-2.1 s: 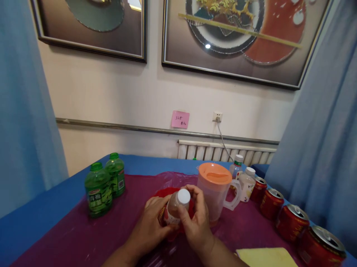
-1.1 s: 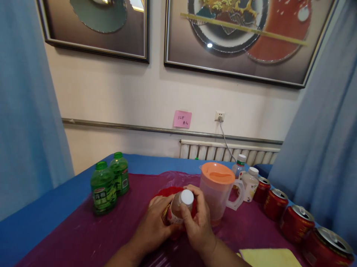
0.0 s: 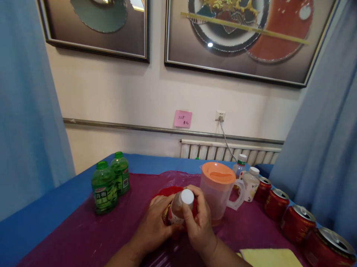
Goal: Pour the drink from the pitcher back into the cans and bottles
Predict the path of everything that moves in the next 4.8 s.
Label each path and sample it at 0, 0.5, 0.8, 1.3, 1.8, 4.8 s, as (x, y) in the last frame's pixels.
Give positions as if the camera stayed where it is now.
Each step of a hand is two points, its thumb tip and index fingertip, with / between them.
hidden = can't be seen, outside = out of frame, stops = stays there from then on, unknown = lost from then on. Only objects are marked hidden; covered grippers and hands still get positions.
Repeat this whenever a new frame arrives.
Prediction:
clear bottle with white cap and red-white label: (179, 208) (179, 208) (178, 205) (203, 208) (259, 195) (259, 198)
left hand: (181, 225)/(182, 195) (181, 225)/(182, 196) (178, 217)/(177, 193) (173, 214)/(174, 190) (173, 204)/(174, 190) (114, 190)/(104, 191)
right hand: (186, 205)/(188, 190) (185, 206)/(188, 189) (173, 213)/(186, 186) (203, 210)/(212, 183) (256, 187)/(268, 178) unknown

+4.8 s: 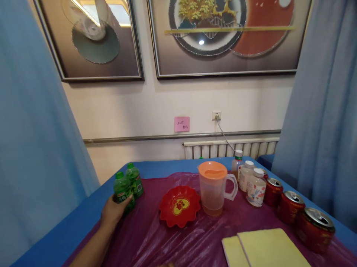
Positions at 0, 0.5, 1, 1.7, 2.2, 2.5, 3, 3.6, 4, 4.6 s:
green plastic bottle: (123, 191) (135, 183) (170, 185) (173, 191) (173, 192) (174, 192) (175, 193) stops
clear pitcher with orange lid: (213, 188) (213, 188) (213, 188) (210, 187) (209, 183) (208, 174) (202, 165) (201, 165) (199, 165) (197, 166)
left hand: (131, 194)/(124, 195) (147, 190)/(135, 187) (173, 191)/(167, 183) (175, 200)/(171, 187) (175, 202)/(171, 188) (175, 204)/(171, 190) (175, 206)/(173, 191) stops

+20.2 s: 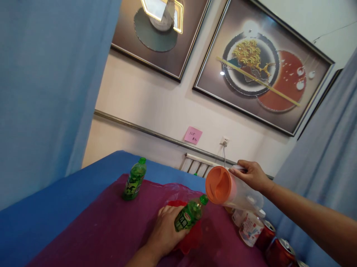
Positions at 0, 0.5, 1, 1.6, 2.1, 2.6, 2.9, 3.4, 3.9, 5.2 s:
green plastic bottle: (190, 214) (191, 214) (190, 215) (190, 215) (190, 215) (190, 215) (190, 215) (188, 211) (186, 207) (251, 217)
clear pitcher with orange lid: (234, 191) (234, 192) (234, 191) (235, 192) (234, 192) (234, 192) (234, 192) (225, 202) (214, 199) (224, 194)
left hand: (184, 232)/(187, 211) (185, 232)/(187, 210) (185, 231)/(187, 210) (185, 232)/(187, 211) (185, 233)/(187, 211) (185, 232)/(187, 212) (184, 232)/(187, 212) (184, 227)/(183, 205) (184, 220)/(181, 201) (193, 218)/(188, 202)
right hand: (230, 170)/(244, 175) (230, 171)/(244, 176) (230, 171)/(244, 176) (230, 171)/(244, 176) (230, 171)/(245, 176) (230, 171)/(244, 176) (230, 172)/(245, 178) (239, 181)/(244, 193) (234, 195)/(230, 204) (245, 222)/(252, 211)

